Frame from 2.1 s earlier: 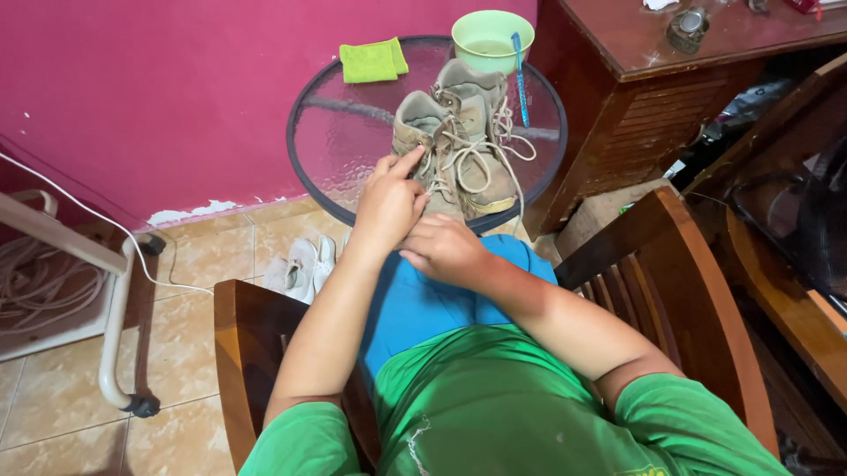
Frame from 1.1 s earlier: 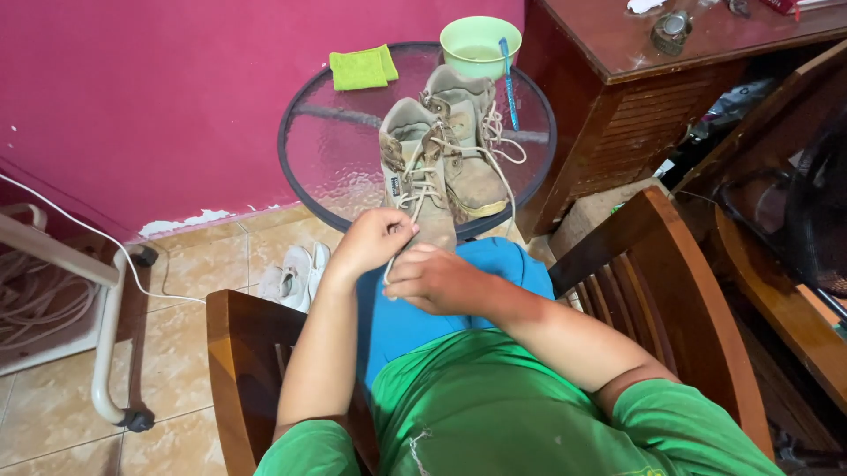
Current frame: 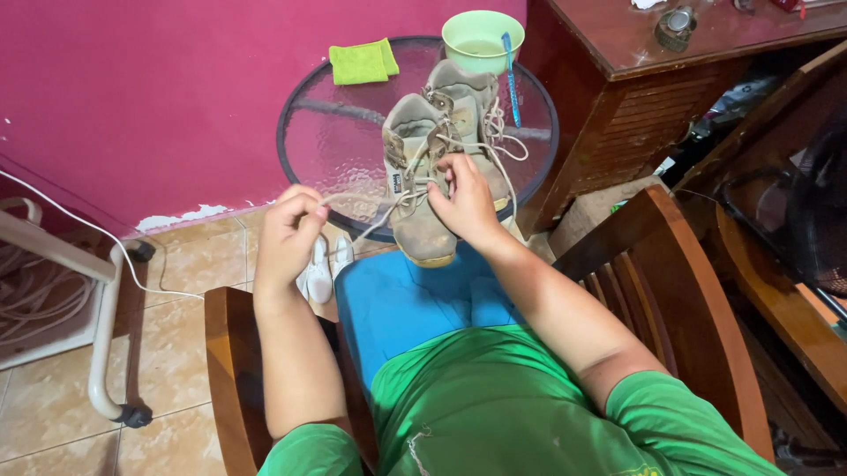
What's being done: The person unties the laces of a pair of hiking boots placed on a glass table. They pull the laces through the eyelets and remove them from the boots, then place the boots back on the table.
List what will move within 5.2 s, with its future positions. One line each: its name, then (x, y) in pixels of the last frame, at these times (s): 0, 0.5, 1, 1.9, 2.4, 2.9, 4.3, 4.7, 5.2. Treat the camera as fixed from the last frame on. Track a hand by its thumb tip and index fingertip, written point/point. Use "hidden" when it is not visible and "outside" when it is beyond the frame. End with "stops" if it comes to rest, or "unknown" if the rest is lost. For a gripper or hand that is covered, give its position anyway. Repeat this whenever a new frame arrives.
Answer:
beige shoelace: (394, 201) (413, 191) (426, 186) (431, 182) (410, 157) (432, 192) (411, 193) (398, 200) (407, 192)
left hand: (323, 210)/(322, 227) (379, 171)/(374, 159) (416, 143)/(413, 145) (439, 144)/(439, 139) (362, 137)/(371, 136) (443, 147)/(440, 137) (384, 180)/(397, 146) (376, 180)/(388, 157) (392, 172)/(366, 167)
right hand: (432, 185)/(441, 166) (452, 152)/(457, 138) (443, 133)/(434, 127) (454, 131)/(448, 129) (461, 132)/(455, 131) (460, 133)/(454, 130) (429, 161)/(422, 139) (411, 182)/(402, 175) (436, 174)/(428, 157)

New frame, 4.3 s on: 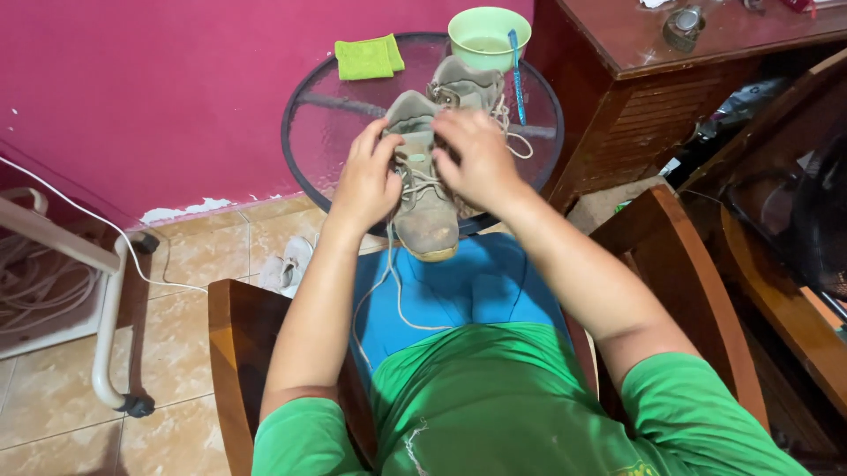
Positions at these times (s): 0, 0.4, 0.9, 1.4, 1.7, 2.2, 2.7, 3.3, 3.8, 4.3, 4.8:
beige shoelace: (416, 185) (403, 193) (412, 184) (404, 189) (424, 169) (406, 185) (433, 150) (405, 187) (445, 170) (432, 183) (412, 191)
left hand: (389, 172)/(403, 138) (381, 172)/(393, 149) (397, 165)/(371, 158) (396, 171)/(396, 161) (391, 168)/(394, 162) (382, 192)/(396, 157) (370, 190)/(387, 157) (374, 193)/(389, 159) (397, 193)/(400, 155) (402, 192)/(404, 187) (408, 201)/(411, 183)
right hand: (434, 154)/(428, 131) (416, 175)/(407, 168) (442, 167)/(434, 149) (414, 164)/(412, 166) (485, 134)/(472, 128) (416, 168)/(417, 168) (526, 88)/(520, 93) (414, 164)/(413, 167) (494, 115)/(488, 111) (472, 150)/(465, 110) (420, 183)/(428, 185)

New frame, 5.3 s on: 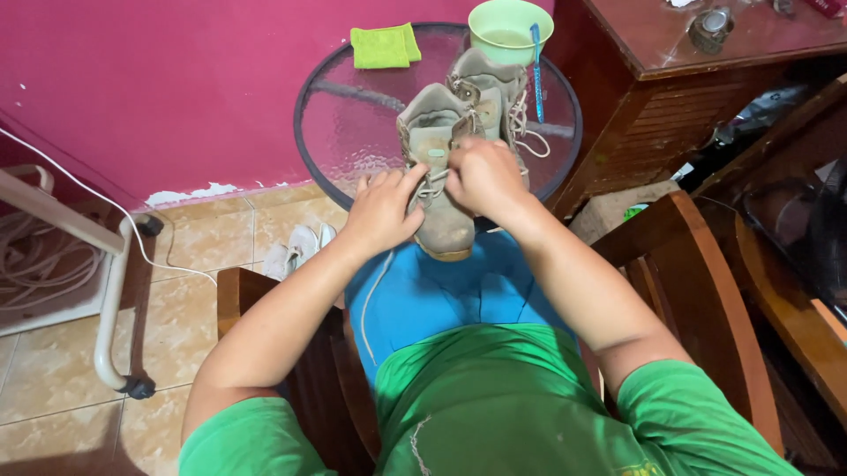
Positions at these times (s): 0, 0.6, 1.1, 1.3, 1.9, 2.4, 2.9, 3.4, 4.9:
tan hiking boot: (439, 172) (439, 173) (437, 171) (438, 172) (438, 173) (443, 171) (442, 172) (436, 174) (424, 179)
beige shoelace: (431, 185) (425, 190) (468, 156) (451, 178) (467, 159) (478, 183) (456, 187) (423, 203) (409, 215)
left hand: (420, 210)/(425, 166) (417, 209)/(421, 170) (430, 214)/(419, 174) (432, 214)/(421, 175) (430, 211)/(420, 177) (448, 192)/(435, 177) (439, 193)/(428, 197) (401, 224)/(390, 224) (396, 199)/(397, 213)
right hand: (451, 174)/(460, 177) (435, 181)/(433, 174) (542, 109)/(537, 111) (480, 144)/(476, 117) (526, 110)/(517, 107) (525, 131)/(527, 99) (456, 198)/(474, 191) (444, 193)/(448, 194) (399, 244)/(398, 243)

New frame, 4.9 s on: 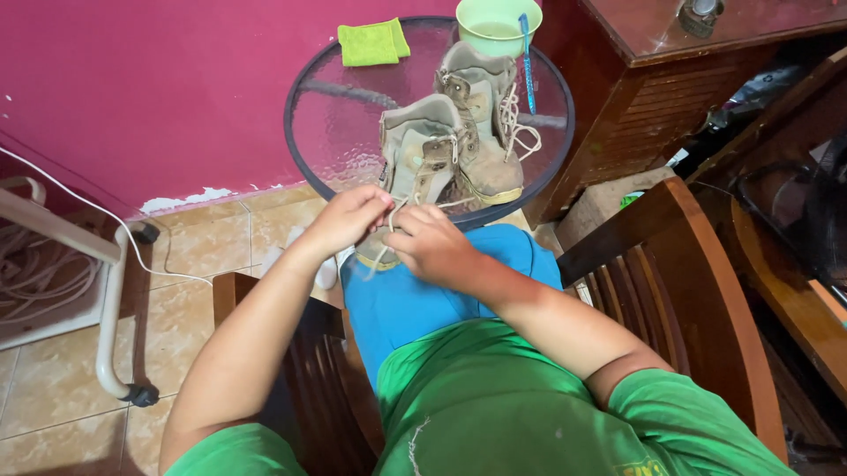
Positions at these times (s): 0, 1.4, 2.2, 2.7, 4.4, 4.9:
beige shoelace: (401, 212) (382, 210) (450, 203) (493, 178) (552, 136) (560, 122)
left hand: (387, 197)/(389, 210) (312, 179)/(321, 159) (421, 226)/(405, 198) (400, 216)/(382, 203) (409, 217)/(390, 206) (409, 220)/(392, 205)
right hand: (392, 241)/(391, 241) (438, 221)/(435, 205) (479, 197)/(474, 199) (561, 148)/(553, 148) (663, 66)/(658, 68) unknown

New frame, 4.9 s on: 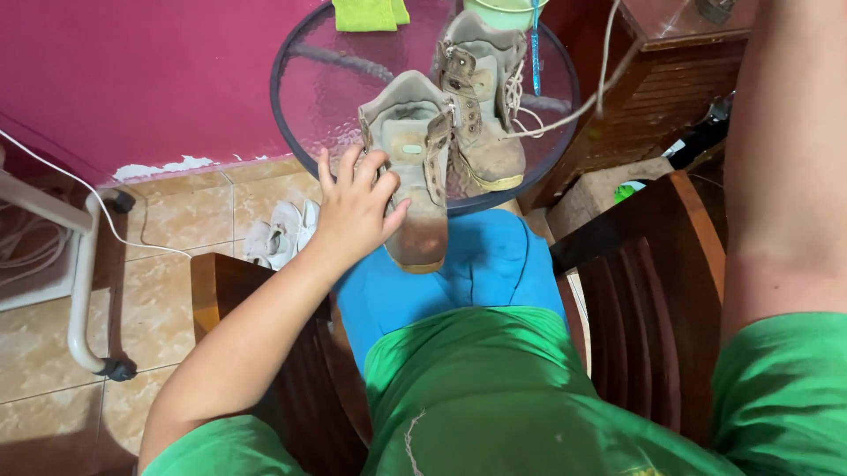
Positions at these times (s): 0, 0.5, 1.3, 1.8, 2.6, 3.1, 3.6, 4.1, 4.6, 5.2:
tan hiking boot: (412, 169) (413, 167) (413, 168) (413, 170) (410, 173) (411, 170) (413, 165) (408, 164) (407, 165) (407, 151)
beige shoelace: (569, 106) (576, 91) (527, 104) (529, 112) (579, 124) stops
left hand: (407, 203)/(390, 187) (408, 203)/(392, 185) (405, 201)/(387, 185) (406, 201)/(389, 186) (410, 203)/(396, 176) (410, 201)/(401, 162) (408, 196)/(406, 161) (402, 197)/(397, 157) (399, 192)/(404, 158) (432, 259)/(429, 180)

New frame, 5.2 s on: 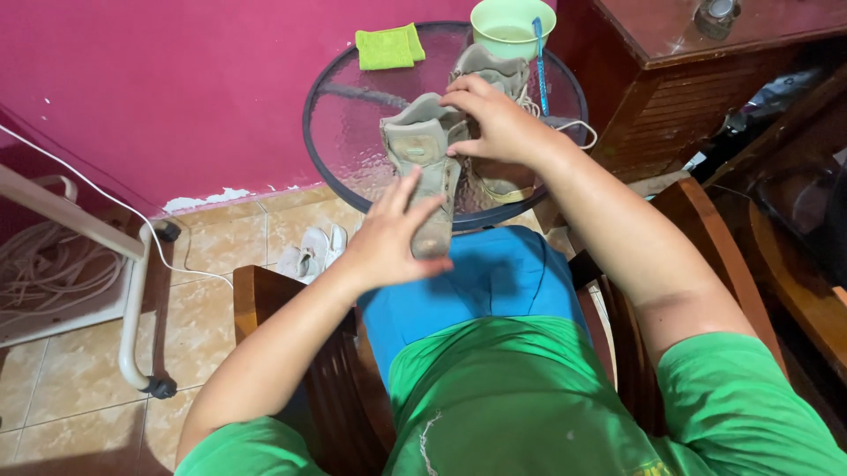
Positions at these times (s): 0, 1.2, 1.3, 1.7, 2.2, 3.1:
tan hiking boot: (423, 172) (419, 139) (422, 140) (410, 139) (370, 125) (369, 118)
tan hiking boot: (498, 112) (495, 120) (498, 117) (492, 127) (441, 134) (437, 123)
beige shoelace: (572, 131) (572, 131) (572, 131) (572, 131) (572, 131) (502, 104)
beige shoelace: (528, 104) (528, 104) (528, 104) (528, 104) (528, 104) (497, 95)
left hand: (449, 270)/(444, 197) (445, 228)/(430, 191) (443, 231)/(431, 194) (435, 228)/(424, 186) (388, 213)/(377, 170) (427, 234)/(451, 201)
right hand: (451, 157)/(442, 104) (513, 204)/(504, 159) (522, 201)/(514, 155) (511, 211)/(508, 169) (444, 225)/(440, 184) (525, 118)/(517, 96)

